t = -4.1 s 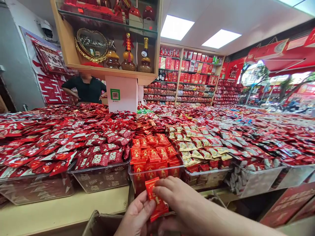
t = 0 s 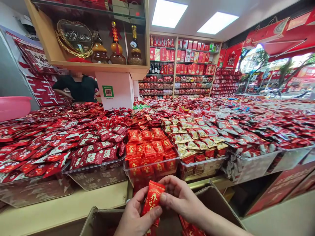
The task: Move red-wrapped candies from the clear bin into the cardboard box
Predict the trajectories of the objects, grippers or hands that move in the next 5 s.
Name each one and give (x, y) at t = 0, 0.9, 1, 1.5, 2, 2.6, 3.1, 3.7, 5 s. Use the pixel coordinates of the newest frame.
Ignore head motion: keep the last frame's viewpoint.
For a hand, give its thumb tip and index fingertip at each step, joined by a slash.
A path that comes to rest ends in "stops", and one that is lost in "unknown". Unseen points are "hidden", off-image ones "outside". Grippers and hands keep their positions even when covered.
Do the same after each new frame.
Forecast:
red candy packet with gold lettering: (153, 199) (155, 175) (154, 164) (135, 136) (143, 136) (144, 135) (143, 133) (149, 134) hidden
left hand: (162, 206)/(156, 187) (140, 175)/(140, 179) (137, 163)/(138, 163) (133, 139)/(133, 134) (139, 138)/(140, 131) (142, 136)/(142, 133) (142, 137)/(142, 132) (145, 137)/(143, 129) (155, 190)/(158, 190)
right hand: (160, 195)/(160, 190) (161, 180)/(155, 179) (159, 168)/(154, 166) (140, 137)/(138, 135) (148, 142)/(146, 133) (149, 136)/(152, 137) (148, 136)/(150, 136) (155, 135)/(154, 132) (186, 206)/(182, 215)

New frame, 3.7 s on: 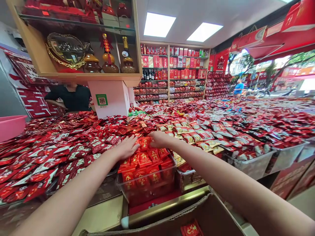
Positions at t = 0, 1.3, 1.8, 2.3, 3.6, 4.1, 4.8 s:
red candy packet with gold lettering: hidden hidden hidden outside outside outside (92, 172)
left hand: (140, 146)/(138, 137) (149, 208)/(154, 207) unknown
right hand: (150, 143)/(149, 139) (184, 224)/(181, 235) outside outside outside/(148, 235) outside/(152, 222) (140, 156)/(134, 153)

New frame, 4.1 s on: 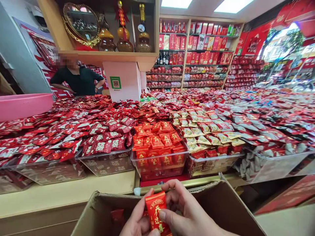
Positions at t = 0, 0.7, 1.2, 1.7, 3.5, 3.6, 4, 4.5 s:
red candy packet with gold lettering: (158, 213) (110, 144) (111, 139) (125, 113) hidden hidden hidden hidden
right hand: (160, 214)/(163, 193) (152, 136)/(147, 133) (140, 134)/(138, 128) (148, 130)/(146, 126) (151, 117)/(153, 116) (151, 117)/(153, 116) (150, 125)/(150, 120) (147, 128)/(148, 125)

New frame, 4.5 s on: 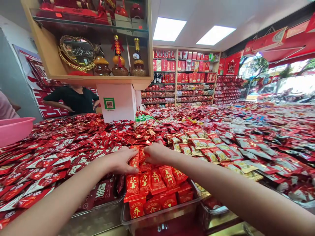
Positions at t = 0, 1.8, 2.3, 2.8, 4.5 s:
right hand: (146, 161)/(147, 155) outside unknown

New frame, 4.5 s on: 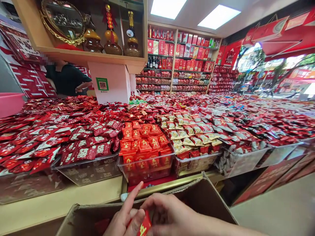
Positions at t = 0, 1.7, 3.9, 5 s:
red candy packet with gold lettering: (143, 225) (168, 144) (171, 145) (171, 145)
left hand: (144, 208)/(140, 183) (150, 228)/(153, 218) unknown
right hand: outside/(142, 214) (173, 146)/(170, 145) (190, 234)/(179, 225) outside

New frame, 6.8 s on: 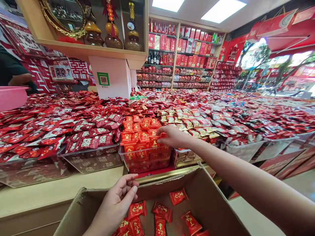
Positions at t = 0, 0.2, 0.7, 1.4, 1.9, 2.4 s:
red candy packet with gold lettering: hidden hidden hidden hidden (157, 208) (141, 210)
left hand: (137, 185)/(138, 177) (136, 185)/(138, 177) (136, 186)/(139, 179) (141, 193)/(144, 191) unknown
right hand: (158, 142)/(157, 137) (155, 139)/(156, 136) (155, 139)/(156, 137) (155, 144)/(154, 144) outside (150, 219)/(143, 200)

